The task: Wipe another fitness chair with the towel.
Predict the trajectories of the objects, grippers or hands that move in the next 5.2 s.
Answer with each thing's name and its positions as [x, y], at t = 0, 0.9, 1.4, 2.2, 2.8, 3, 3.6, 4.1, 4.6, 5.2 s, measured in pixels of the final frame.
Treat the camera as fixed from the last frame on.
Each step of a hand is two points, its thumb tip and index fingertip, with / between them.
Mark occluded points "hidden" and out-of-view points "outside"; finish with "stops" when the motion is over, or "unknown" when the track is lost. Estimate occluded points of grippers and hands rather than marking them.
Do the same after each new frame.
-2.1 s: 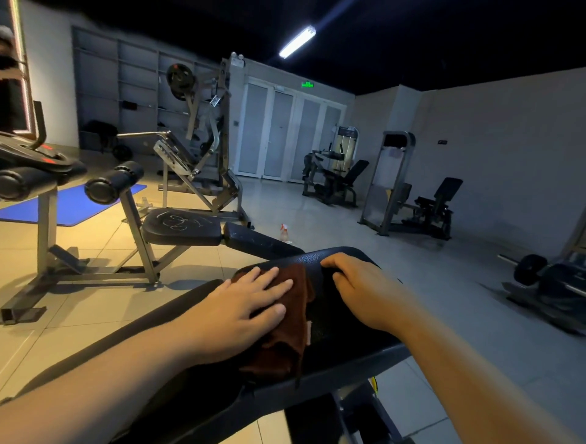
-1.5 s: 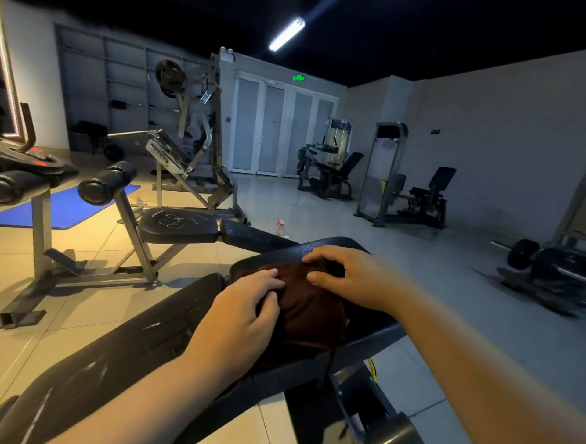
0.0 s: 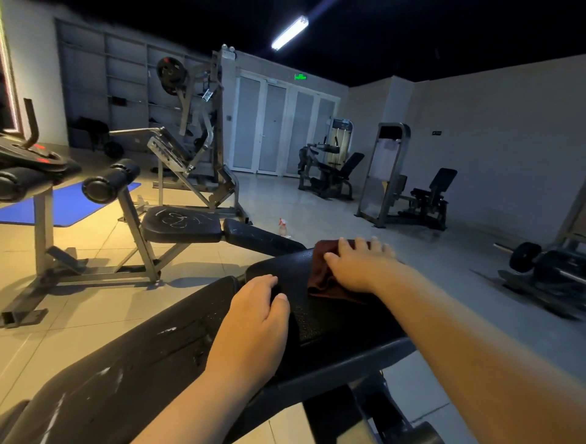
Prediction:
brown towel: [339, 271] [288, 294] [295, 306] [271, 329] [218, 341] [243, 327] [212, 318] [208, 340] [175, 347] [190, 334]
left hand: [280, 288]/[280, 264] [277, 355]/[278, 308] [258, 337]/[262, 290] [226, 404]/[237, 339] [218, 346]/[227, 297] [263, 325]/[250, 288] [234, 309]/[222, 283] [208, 340]/[212, 302] [182, 359]/[193, 317] [213, 339]/[206, 296]
right hand: [329, 252]/[342, 236] [279, 299]/[267, 275] [261, 322]/[251, 287] [254, 314]/[244, 291] [219, 352]/[197, 330] [260, 286]/[242, 266] [233, 299]/[227, 278] [232, 296]/[225, 280] [238, 295]/[225, 280] [238, 295]/[226, 282]

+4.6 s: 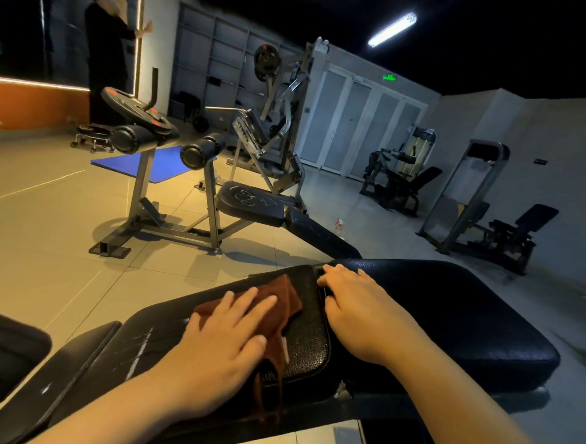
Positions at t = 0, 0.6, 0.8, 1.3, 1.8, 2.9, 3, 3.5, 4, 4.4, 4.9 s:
brown towel: [259, 320] [270, 311] [289, 295] [285, 279] [277, 333] [248, 335] [243, 311] [230, 336] [223, 342] [242, 330] [347, 298]
left hand: [264, 334]/[278, 297] [292, 324]/[290, 279] [325, 291]/[322, 261] [324, 274]/[319, 259] [292, 341]/[296, 298] [253, 340]/[264, 298] [253, 314]/[256, 282] [239, 327]/[248, 293] [233, 342]/[247, 304] [254, 331]/[265, 296] [361, 317]/[375, 287]
right hand: [325, 288]/[311, 269] [326, 288]/[313, 271] [329, 289]/[318, 288] [336, 283]/[325, 263] [335, 288]/[322, 275] [299, 303]/[292, 269] [301, 307]/[293, 271] [269, 305]/[272, 277] [257, 327]/[260, 293] [263, 332]/[259, 302] [373, 297]/[360, 278]

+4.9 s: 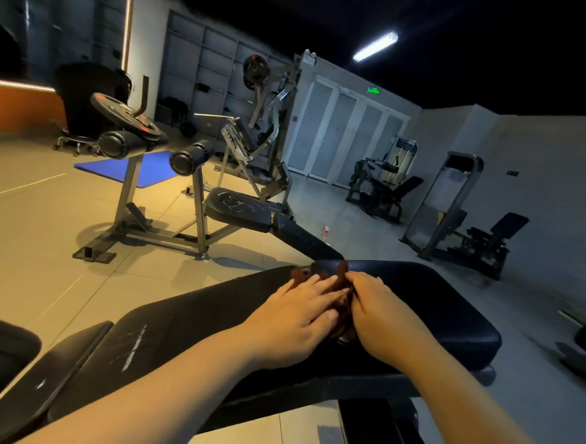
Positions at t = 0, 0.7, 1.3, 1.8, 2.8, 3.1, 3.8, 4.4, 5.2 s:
brown towel: [325, 293] [228, 329] [202, 324] [202, 322] [181, 347] [220, 316] [221, 334] [198, 322] [159, 330]
left hand: [337, 308]/[350, 283] [236, 316]/[242, 288] [211, 312]/[215, 288] [207, 312]/[211, 289] [184, 355]/[201, 318] [235, 307]/[237, 285] [234, 311]/[246, 289] [212, 307]/[222, 283] [160, 330]/[192, 301]
right hand: [348, 292]/[337, 277] [280, 302]/[271, 280] [242, 301]/[242, 282] [243, 303]/[240, 282] [243, 308]/[234, 286] [245, 308]/[235, 287] [241, 330]/[236, 307] [237, 310]/[232, 296] [232, 327]/[244, 306]

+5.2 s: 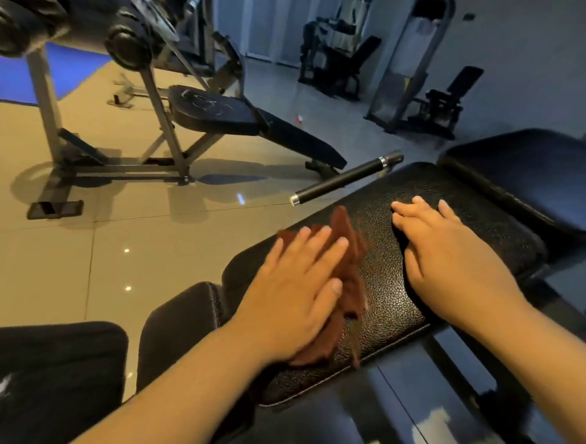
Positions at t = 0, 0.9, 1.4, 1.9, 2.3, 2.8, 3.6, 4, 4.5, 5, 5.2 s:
brown towel: [325, 279] [290, 317] [311, 324] [296, 322] [298, 324] [284, 294] [276, 284] [280, 261] [348, 238] [400, 189] [403, 214]
left hand: [336, 279]/[343, 235] [304, 335]/[316, 283] [329, 322]/[320, 270] [316, 313]/[306, 265] [309, 287]/[293, 245] [260, 324]/[236, 282] [251, 345]/[226, 297] [250, 343]/[231, 296] [253, 344]/[237, 289] [261, 339]/[241, 290] [266, 342]/[244, 290]
right hand: [410, 251]/[395, 224] [384, 248]/[367, 213] [336, 278]/[305, 242] [324, 284]/[288, 255] [313, 308]/[283, 265] [287, 287]/[256, 245] [271, 321]/[273, 288] [262, 278]/[263, 234] [321, 250]/[323, 207] [394, 186]/[398, 155] [386, 228]/[381, 188]

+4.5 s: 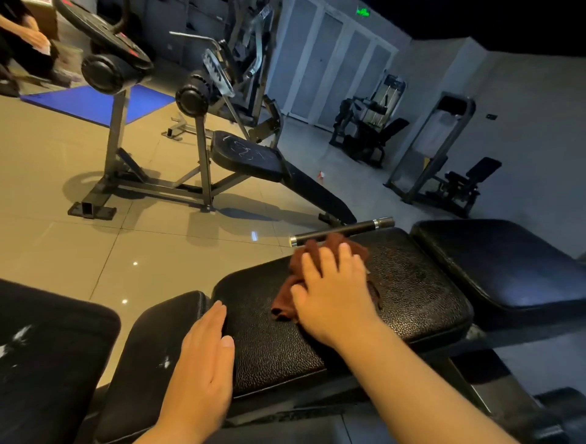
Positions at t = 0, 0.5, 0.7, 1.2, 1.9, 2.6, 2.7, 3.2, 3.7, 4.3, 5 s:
brown towel: [320, 275] [373, 246] [366, 264] [342, 275] [254, 287] [215, 317] [223, 333] [201, 339] [164, 360] [144, 363] [156, 368]
left hand: [222, 338]/[222, 297] [230, 336]/[225, 298] [233, 340]/[228, 298] [235, 337]/[229, 298] [230, 341]/[232, 314] [187, 413]/[207, 390] [186, 412]/[211, 389] [150, 433]/[183, 395] [112, 416]/[134, 391] [135, 375]/[145, 349] [157, 374]/[154, 337]
right hand: [295, 279]/[307, 247] [366, 241]/[376, 218] [350, 271]/[355, 241] [316, 276]/[331, 240] [232, 296]/[235, 266] [193, 345]/[199, 315] [218, 358]/[216, 334] [186, 367]/[192, 342] [143, 408]/[149, 385] [148, 406]/[132, 378] [184, 331]/[179, 296]

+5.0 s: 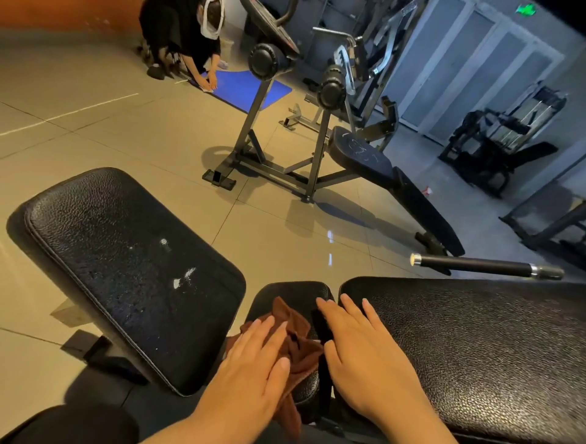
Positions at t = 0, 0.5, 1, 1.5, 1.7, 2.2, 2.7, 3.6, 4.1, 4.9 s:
brown towel: [284, 348] [294, 337] [295, 333] [296, 325] [287, 319] [262, 352] [291, 312] [297, 365] [299, 352] [274, 349]
left hand: [286, 355]/[285, 316] [305, 340]/[310, 305] [303, 341]/[313, 308] [316, 336]/[323, 305] [296, 318]/[292, 293] [270, 354]/[258, 317] [311, 305]/[310, 282] [312, 393]/[327, 350] [318, 372]/[329, 332] [267, 349]/[283, 301]
right hand: [326, 325]/[319, 286] [327, 328]/[324, 288] [329, 329]/[328, 283] [328, 328]/[330, 279] [325, 330]/[328, 284] [326, 331]/[326, 286] [327, 330]/[324, 286] [356, 330]/[348, 279] [350, 334]/[333, 298] [283, 336]/[301, 315]

